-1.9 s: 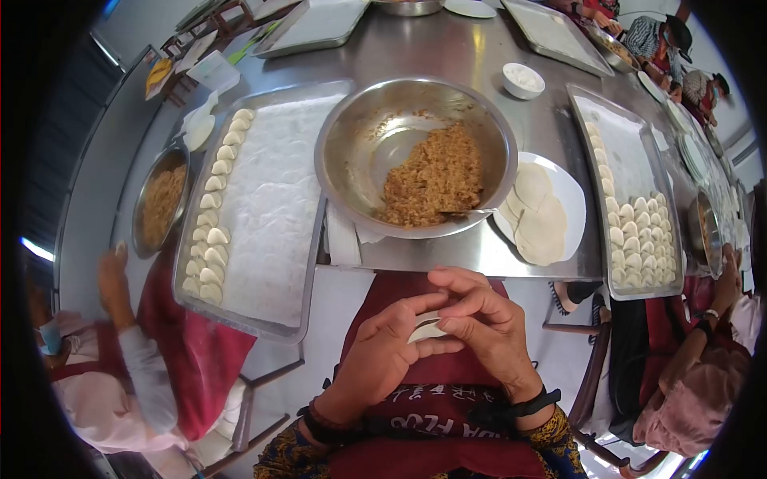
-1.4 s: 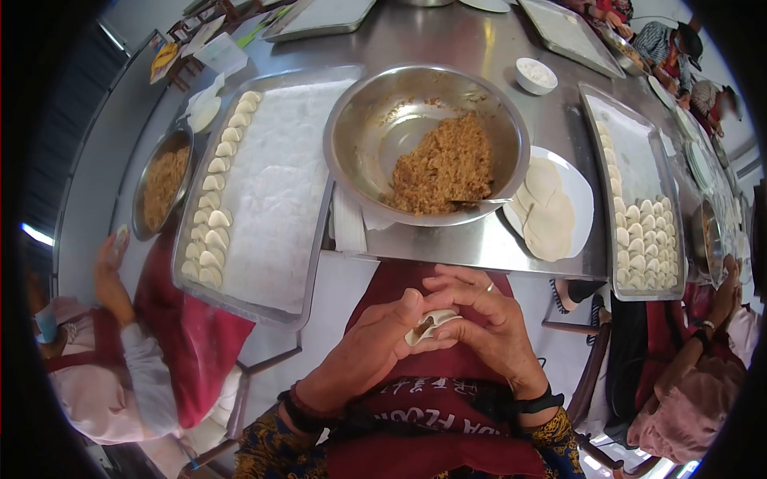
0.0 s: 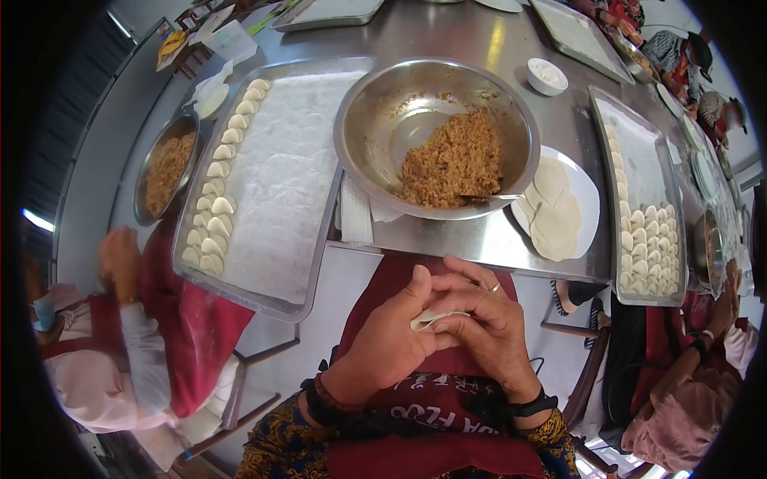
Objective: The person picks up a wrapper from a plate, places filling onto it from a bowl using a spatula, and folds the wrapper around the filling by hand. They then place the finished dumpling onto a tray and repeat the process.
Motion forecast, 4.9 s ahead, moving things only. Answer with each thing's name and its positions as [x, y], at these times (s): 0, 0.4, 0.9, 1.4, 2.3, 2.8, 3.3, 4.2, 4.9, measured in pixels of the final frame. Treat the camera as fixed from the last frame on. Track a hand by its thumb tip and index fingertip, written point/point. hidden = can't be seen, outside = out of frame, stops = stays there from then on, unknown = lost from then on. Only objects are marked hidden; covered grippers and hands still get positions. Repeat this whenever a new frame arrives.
white folded dumpling: [437, 321] [446, 307] [453, 310] [449, 305] [449, 309] [451, 315] [452, 315] [448, 305] [452, 310]
left hand: [419, 270]/[467, 285] [415, 273]/[462, 282] [438, 289]/[467, 292] [419, 274]/[465, 281] [412, 269]/[464, 282] [413, 271]/[468, 280] [409, 271]/[465, 284] [408, 275]/[462, 279] [432, 292]/[458, 283]

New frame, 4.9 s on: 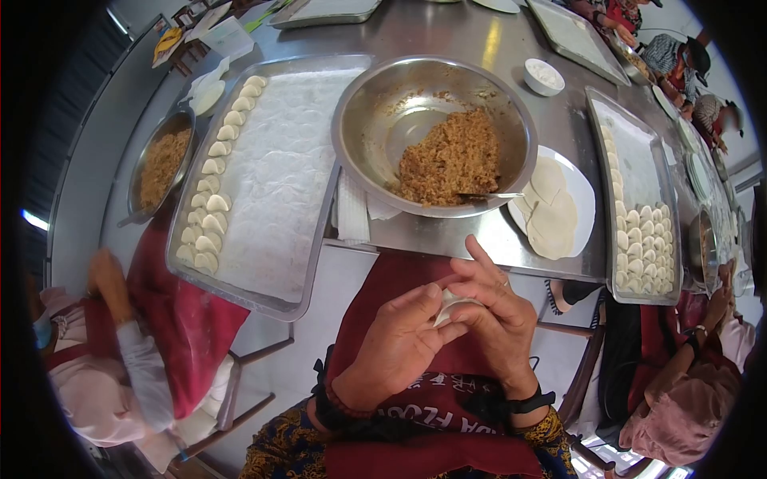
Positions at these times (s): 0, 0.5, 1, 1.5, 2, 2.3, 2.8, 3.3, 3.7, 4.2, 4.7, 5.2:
white folded dumpling: [452, 308] [450, 308] [450, 307] [451, 304] [455, 302] [447, 305] [434, 319] [445, 306] [464, 306] [591, 243] [644, 198] [634, 200]
left hand: [431, 290]/[457, 281] [430, 288]/[457, 273] [421, 282]/[454, 271] [424, 280]/[460, 271] [423, 274]/[460, 271] [421, 269]/[466, 279] [421, 277]/[461, 287] [417, 264]/[464, 282] [438, 252]/[487, 274] [488, 235]/[508, 260] [459, 222]/[468, 235] [444, 222]/[465, 236]
right hand: [455, 308]/[452, 289] [454, 310]/[454, 287] [452, 318]/[454, 277] [452, 313]/[455, 282] [456, 300]/[455, 293] [449, 313]/[445, 307] [441, 334]/[436, 327] [445, 320]/[442, 308] [485, 306]/[476, 295] [600, 243]/[595, 234] [647, 194]/[644, 190] [632, 197]/[630, 192]

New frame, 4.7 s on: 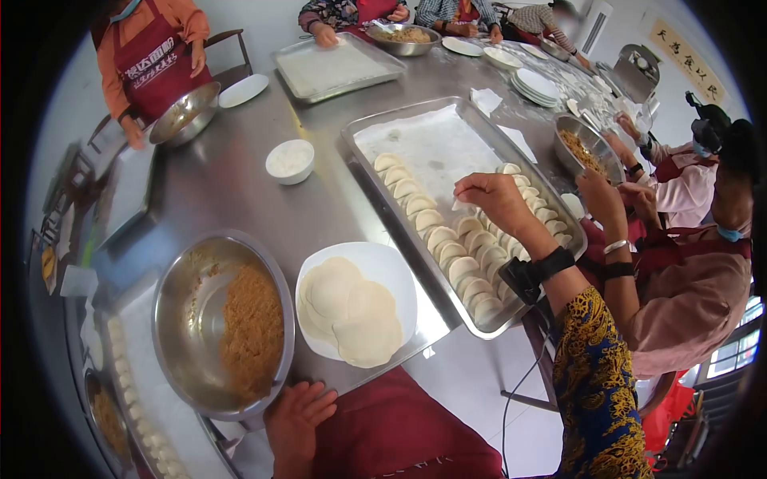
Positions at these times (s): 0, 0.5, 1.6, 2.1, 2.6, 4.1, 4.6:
round dough wrapper: [368, 340] [368, 340] [368, 340] [362, 347] [337, 395] [321, 445] [317, 452]
left hand: [283, 388]/[303, 386] [278, 390]/[304, 387] [295, 418]/[316, 412] unknown
right hand: [463, 195]/[459, 192] [451, 207]/[446, 204] [360, 344]/[354, 324] [353, 335]/[347, 320] [336, 389]/[332, 380] [309, 445]/[312, 436] [310, 447]/[312, 443]

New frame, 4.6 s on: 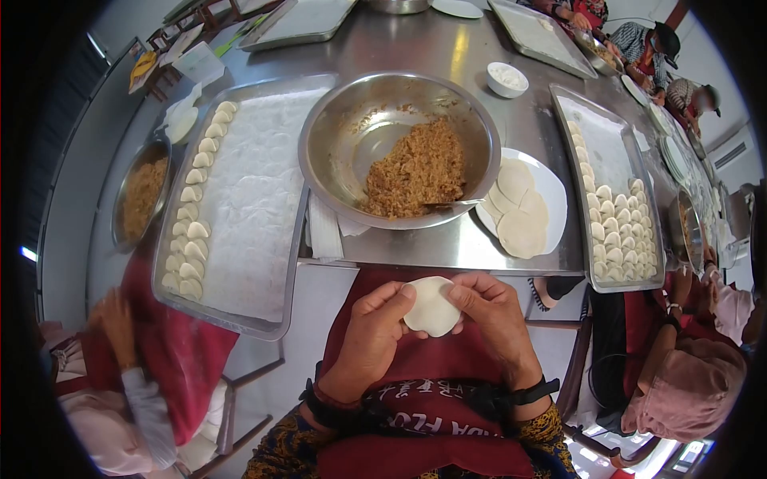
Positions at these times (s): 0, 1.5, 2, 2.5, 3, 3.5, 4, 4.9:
round dough wrapper: [431, 305] [417, 302] [393, 284] [385, 271] [385, 256] [385, 253] [375, 257] [361, 264]
flat metal spatula: [454, 204] [454, 204] [454, 203] [459, 164] [450, 190] [444, 206] [431, 226] [424, 275]
left hand: [407, 288]/[427, 289] [407, 287]/[422, 270] [377, 267]/[396, 253] [357, 249]/[387, 241] [350, 231]/[391, 225] [345, 226]/[386, 219] [334, 230]/[379, 224] [320, 243]/[364, 236]
right hand: [453, 287]/[445, 289] [428, 290]/[430, 286] [453, 212]/[460, 189] [483, 162]/[479, 156] [467, 181]/[463, 181] [472, 191]/[467, 196] [481, 213]/[470, 216] [465, 311]/[468, 290]

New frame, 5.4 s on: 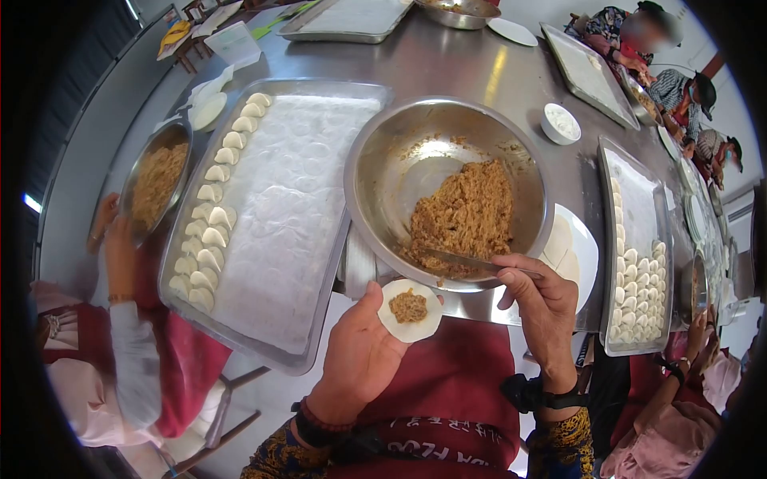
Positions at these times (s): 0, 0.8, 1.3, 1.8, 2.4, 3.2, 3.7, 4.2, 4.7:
round dough wrapper: [410, 310] [407, 322] [407, 332] [414, 334] [420, 341] [409, 338] [402, 331] [407, 330] [425, 342]
flat metal spatula: [472, 262] [454, 312] [447, 350] [450, 346] [444, 329] [439, 335] [454, 366] [485, 341] [488, 262]
left hand: [371, 281]/[417, 276] [359, 295]/[410, 287] [355, 303]/[414, 299] [345, 306]/[422, 299] [341, 323]/[419, 300] [335, 314]/[404, 302] [335, 306]/[405, 300] [344, 301]/[409, 299] [364, 311]/[427, 311]
right hand: [502, 274]/[497, 260] [503, 350]/[497, 333] [478, 409]/[485, 399] [473, 410]/[477, 402] [502, 354]/[477, 339] [464, 399]/[468, 384] [481, 418]/[483, 413] [518, 393]/[521, 384] [502, 277]/[507, 271]

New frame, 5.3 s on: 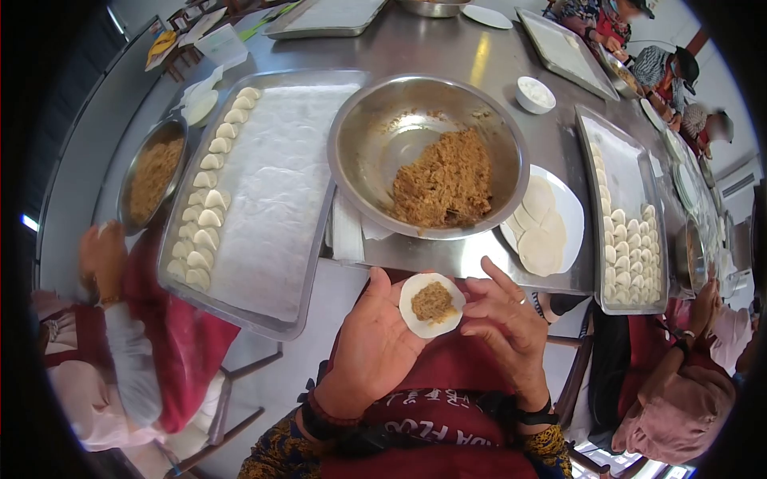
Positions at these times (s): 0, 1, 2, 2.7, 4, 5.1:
round dough wrapper: [431, 304] [443, 323] [443, 325] [443, 327] [448, 340] [439, 336]
left hand: [372, 268]/[437, 273] [464, 330]/[464, 298] [443, 333]/[456, 301] [449, 335]/[454, 301] [458, 341]/[465, 308] [411, 293]/[461, 314]
right hand: [463, 327]/[470, 306] [462, 317]/[461, 307] [475, 317]/[465, 306] [470, 320]/[467, 305] [462, 343]/[454, 331] [450, 341]/[452, 334]

